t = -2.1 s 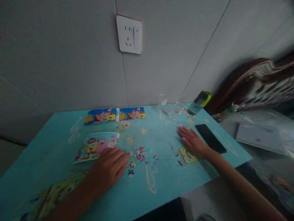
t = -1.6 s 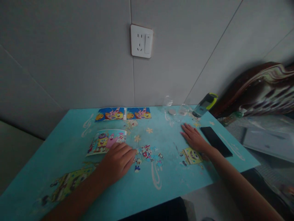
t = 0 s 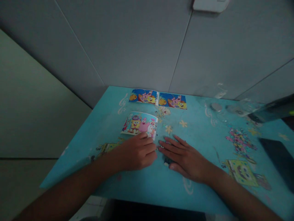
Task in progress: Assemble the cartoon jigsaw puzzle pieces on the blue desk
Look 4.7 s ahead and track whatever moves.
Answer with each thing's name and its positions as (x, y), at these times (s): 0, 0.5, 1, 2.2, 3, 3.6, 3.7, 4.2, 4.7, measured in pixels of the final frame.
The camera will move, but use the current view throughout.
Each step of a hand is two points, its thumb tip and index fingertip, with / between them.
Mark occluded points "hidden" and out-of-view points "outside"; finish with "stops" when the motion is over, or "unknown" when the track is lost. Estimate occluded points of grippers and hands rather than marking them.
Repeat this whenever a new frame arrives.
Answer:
cluster of loose jigsaw pieces: (171, 153) (177, 153) (183, 154) (191, 142) stops
left hand: (155, 155)/(150, 157) (156, 153)/(150, 156) (157, 155)/(151, 157) (149, 139)/(151, 137) (146, 136)/(148, 131) (146, 135)/(149, 132) (144, 136)/(148, 132) (146, 138)/(149, 132) (146, 138)/(149, 132)
right hand: (169, 168)/(159, 150) (169, 165)/(159, 149) (185, 157)/(176, 141) (198, 138)/(194, 123) (187, 156)/(181, 149) (183, 161)/(178, 158) (183, 160)/(178, 157) (183, 155)/(182, 155) (183, 155)/(182, 154)

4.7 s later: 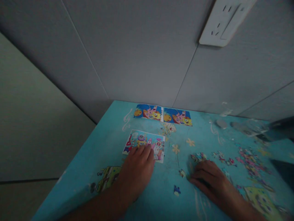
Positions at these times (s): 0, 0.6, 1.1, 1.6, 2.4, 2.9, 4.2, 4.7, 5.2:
right hand: (194, 181)/(192, 179) (223, 155)/(222, 159) (219, 155)/(215, 150) (200, 192)/(193, 187) (232, 164)/(225, 158) (238, 167)/(235, 164) (222, 154)/(217, 151) (215, 162)/(209, 157) (209, 160)/(205, 155)

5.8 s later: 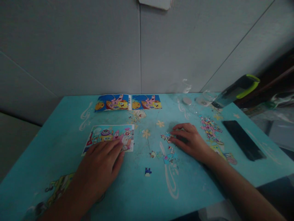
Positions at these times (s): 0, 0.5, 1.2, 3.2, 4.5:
right hand: (174, 140)/(171, 134) (178, 136)/(177, 136) (179, 138)/(176, 138) (180, 146)/(175, 145) (189, 131)/(189, 131)

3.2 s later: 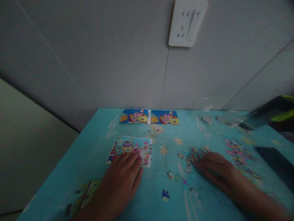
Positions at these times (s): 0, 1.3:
right hand: (203, 170)/(196, 167) (212, 153)/(211, 153)

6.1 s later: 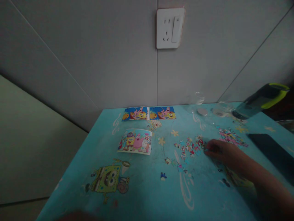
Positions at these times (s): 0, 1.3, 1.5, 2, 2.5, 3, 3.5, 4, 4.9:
light blue jigsaw piece: hidden (157, 140) (160, 140) (158, 140) (159, 141) (163, 147) stops
left hand: (142, 216)/(153, 203) (156, 146)/(157, 140) (153, 145)/(156, 140) (153, 146)/(159, 140) stops
right hand: (206, 151)/(208, 151) (158, 141)/(160, 147) (162, 143)/(164, 149) (161, 142)/(163, 146) (161, 144)/(162, 143) (164, 150)/(164, 151) (211, 163)/(209, 159) (206, 160)/(203, 157) (185, 143)/(182, 140)

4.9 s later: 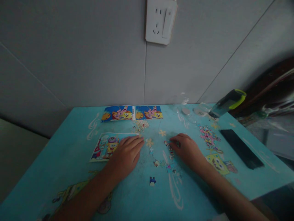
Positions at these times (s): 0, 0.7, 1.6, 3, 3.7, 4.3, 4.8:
light blue jigsaw piece: hidden (162, 141) (147, 143) (149, 141) (152, 141) (153, 148) (153, 141)
right hand: (172, 143)/(169, 141) (164, 139)/(162, 140) (148, 146)/(148, 143) (151, 144)/(150, 140) (156, 140)/(151, 140) (153, 152)/(153, 148) (156, 140)/(153, 140)

